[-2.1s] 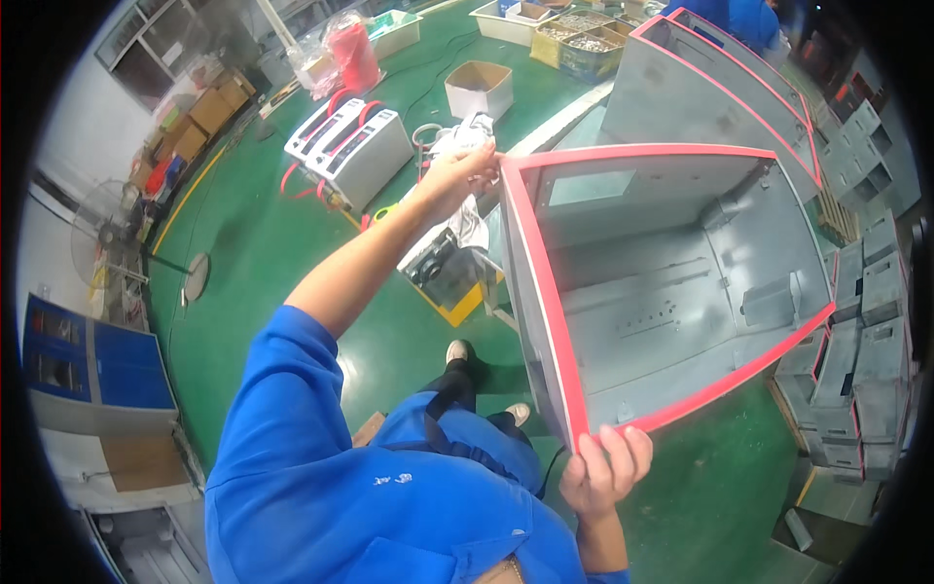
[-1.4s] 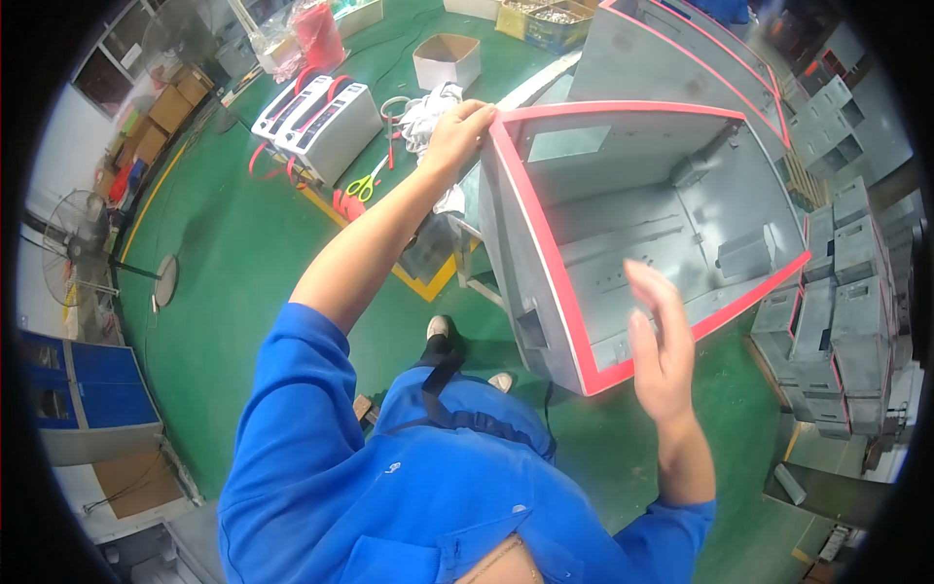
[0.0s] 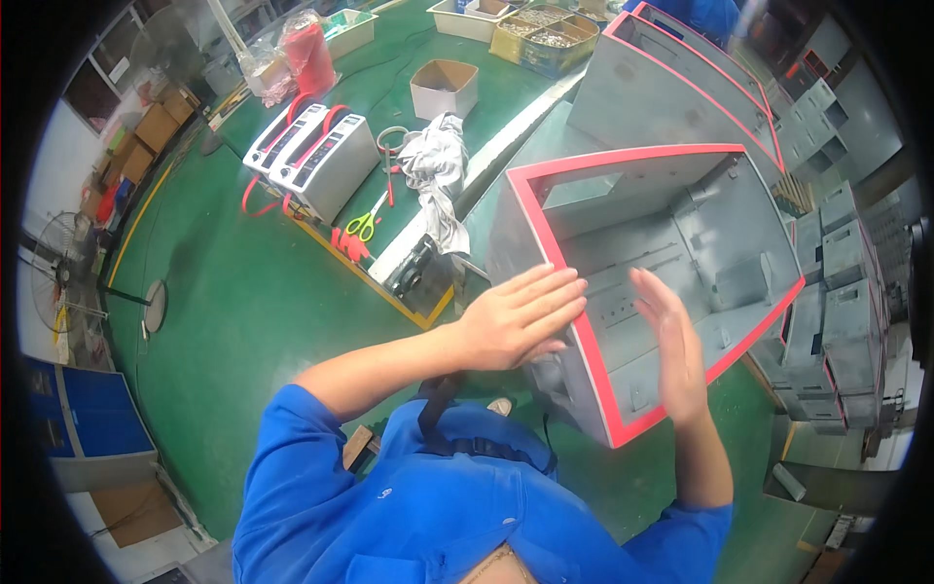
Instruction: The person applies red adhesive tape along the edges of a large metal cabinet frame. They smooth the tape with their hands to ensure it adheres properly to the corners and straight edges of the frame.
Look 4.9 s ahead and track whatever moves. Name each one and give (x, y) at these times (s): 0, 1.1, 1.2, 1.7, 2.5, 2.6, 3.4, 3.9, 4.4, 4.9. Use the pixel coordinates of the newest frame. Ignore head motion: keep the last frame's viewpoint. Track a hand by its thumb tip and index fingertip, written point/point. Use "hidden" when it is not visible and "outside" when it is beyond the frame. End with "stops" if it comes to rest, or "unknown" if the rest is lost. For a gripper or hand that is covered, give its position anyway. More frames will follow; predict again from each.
grey metal cabinet with red-taped rim: (649, 277) (661, 286) (662, 291) (670, 289) (696, 287) (696, 287) (696, 287) (657, 250) (652, 250) (625, 175)
left hand: (560, 348)/(581, 301) (598, 488)/(623, 445) (586, 477)/(615, 438) (535, 210)/(526, 165) (712, 483)/(726, 459) (702, 486)/(715, 461) (593, 424)/(597, 418) (568, 373)/(526, 308) (463, 247)/(456, 197) (509, 291)/(533, 251)
right hand: (665, 316)/(649, 275) (686, 373)/(688, 342) (689, 383)/(689, 350) (644, 406)/(650, 363) (411, 547)/(395, 526) (419, 544)/(406, 521) (696, 303)/(701, 287) (750, 278)/(755, 299) (717, 325)/(719, 343) (503, 188)/(498, 154)

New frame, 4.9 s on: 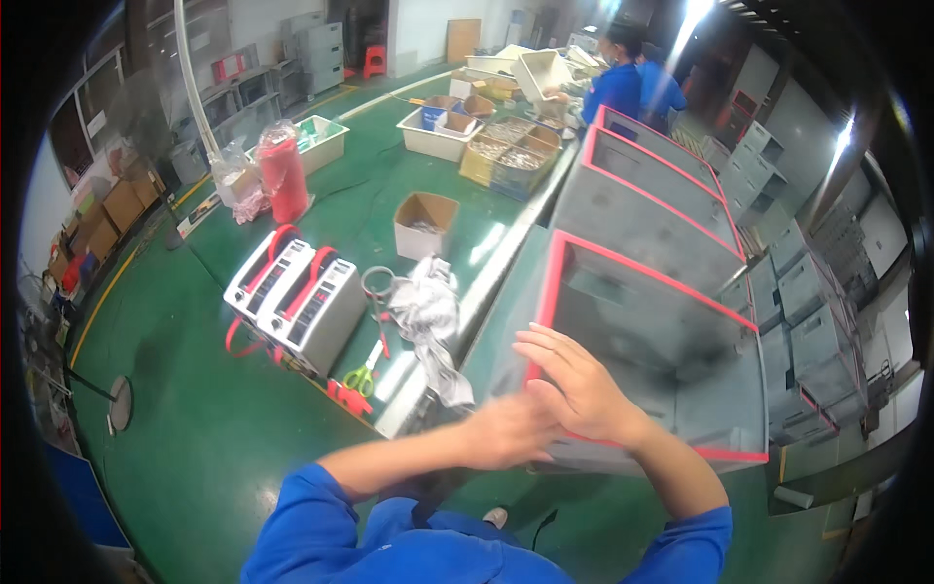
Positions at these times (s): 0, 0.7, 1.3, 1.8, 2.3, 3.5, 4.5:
grey metal cabinet with red-taped rim: (642, 358) (586, 351) (590, 367) (623, 370) (628, 374) (649, 388) (649, 388)
strip of red adhesive tape: (277, 355) (277, 355) (245, 332) (250, 348) (278, 350) (554, 553) (745, 435)
left hand: (543, 458)/(563, 426) (543, 479)/(570, 450) (244, 332)/(230, 323) (236, 328)/(230, 323) (284, 346)/(283, 346) (555, 557)/(558, 554) (723, 485)/(726, 482)
right hand: (540, 384)/(532, 350) (537, 225)/(544, 223) (541, 249)/(544, 238) (508, 276)/(521, 269) (507, 274)/(521, 275) (573, 571)/(579, 558) (790, 403)/(790, 395)

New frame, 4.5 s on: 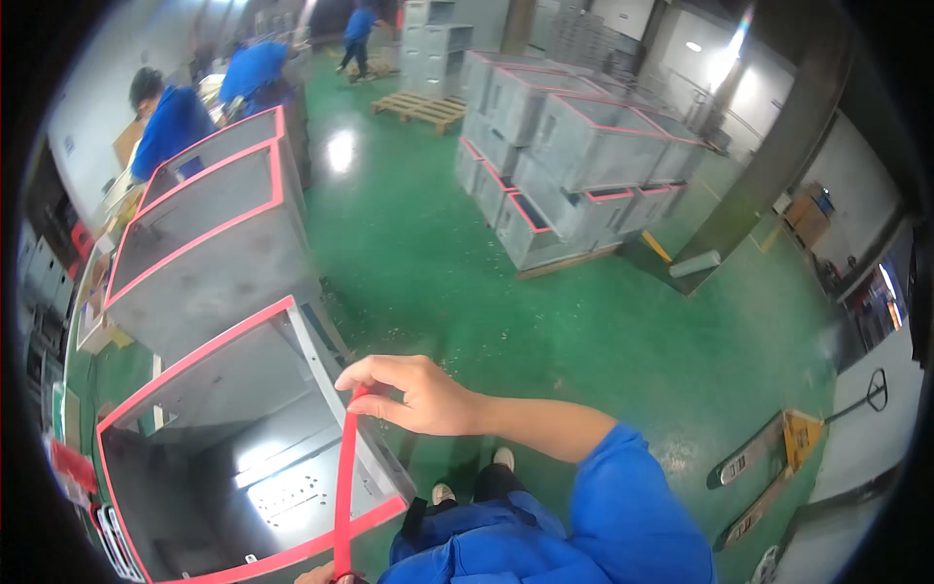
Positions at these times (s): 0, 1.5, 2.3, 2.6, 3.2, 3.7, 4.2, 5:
strip of red adhesive tape: (346, 482) (265, 403) (314, 384) stops
left hand: (345, 574)/(347, 570) (358, 583)/outside (401, 534)/(411, 541) (406, 535)/(414, 541) (412, 534)/(418, 541) (413, 536)/(421, 541) (414, 532)/(421, 538) (414, 526)/(423, 536)
right hand: (358, 409)/(351, 391) (252, 301)/(250, 300) (280, 302)/(282, 303) (284, 302)/(286, 306) (285, 303)/(286, 308) (285, 303)/(286, 307) (279, 296)/(279, 305) (287, 304)/(282, 310)

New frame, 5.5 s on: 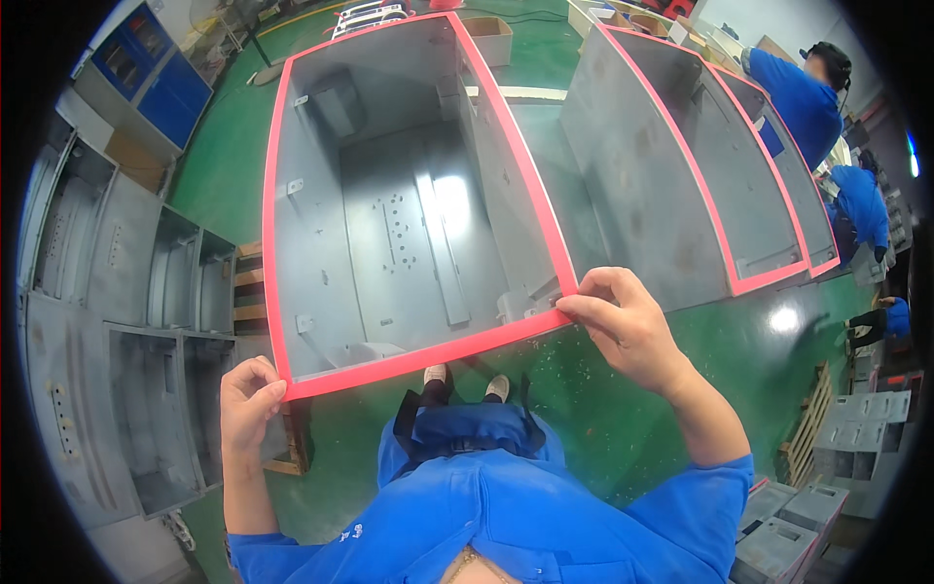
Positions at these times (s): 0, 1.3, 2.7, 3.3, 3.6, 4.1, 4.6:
strip of red adhesive tape: (428, 356) (435, 354) (442, 353) (443, 350) (423, 354) (397, 359) (401, 358)
left hand: (282, 385)/(274, 390) (280, 381)/(271, 384) (275, 378)/(267, 381) (276, 379)/(269, 383) (281, 379)/(273, 384) (292, 368)/(289, 374) (296, 374)/(291, 376)
right hand: (587, 320)/(571, 303) (584, 299)/(582, 294) (583, 306)/(581, 297) (585, 305)/(584, 293) (585, 301)/(585, 290) (596, 286)/(598, 280) (600, 287)/(601, 278)

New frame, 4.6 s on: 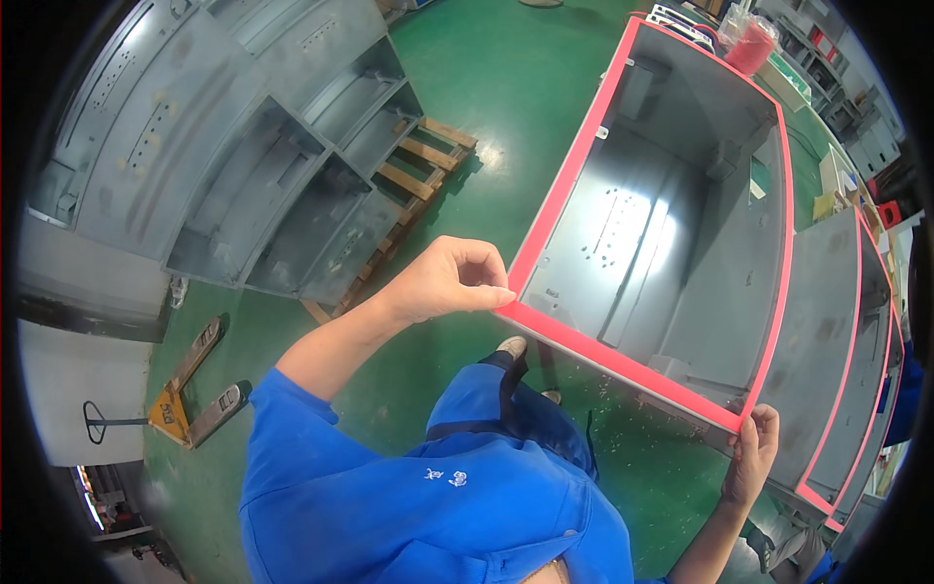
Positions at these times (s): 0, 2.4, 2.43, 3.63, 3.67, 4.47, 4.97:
grey metal cabinet with red-taped rim: (664, 231) (666, 241) (669, 243) (628, 169) (628, 169) (661, 207) (665, 230)
strip of red adhesive tape: (620, 365) (628, 366) (626, 367) (613, 355) (613, 355) (640, 377) (625, 395)
left hand: (508, 300)/(499, 296) (502, 287)/(517, 283) (503, 288)/(519, 283) (477, 263)/(486, 269) (481, 266)/(490, 273) (488, 309)/(512, 320) (478, 317)/(500, 319)
right hand: (748, 418)/(750, 411) (748, 416)/(744, 406) (748, 420)/(746, 409) (516, 369)/(552, 332) (509, 360)/(543, 327) (557, 363)/(582, 341) (719, 450)/(754, 431)

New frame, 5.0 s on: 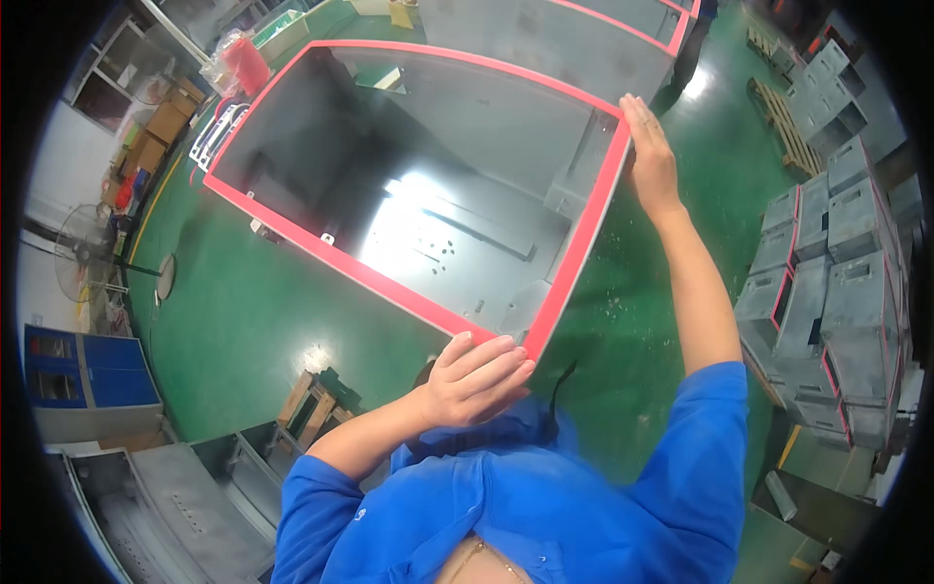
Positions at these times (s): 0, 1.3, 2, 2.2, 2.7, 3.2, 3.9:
grey metal cabinet with red-taped rim: (430, 187) (406, 187) (419, 179) (415, 175) (377, 168) (427, 186) (427, 186)
strip of red adhesive tape: (587, 234) (546, 215) (582, 238) (584, 236) (583, 220) (587, 233) (587, 233)
left hand: (519, 388)/(525, 366) (301, 287)/(309, 273) (365, 338)/(379, 330) (351, 322)/(359, 312) (261, 248)/(257, 232) (260, 203)/(256, 196) (209, 199)/(208, 196)
right hand: (642, 137)/(626, 101) (540, 403)/(562, 386) (545, 382)/(544, 376) (547, 380)/(547, 373) (589, 394)/(596, 381) (520, 388)/(532, 384) (279, 298)/(274, 274)

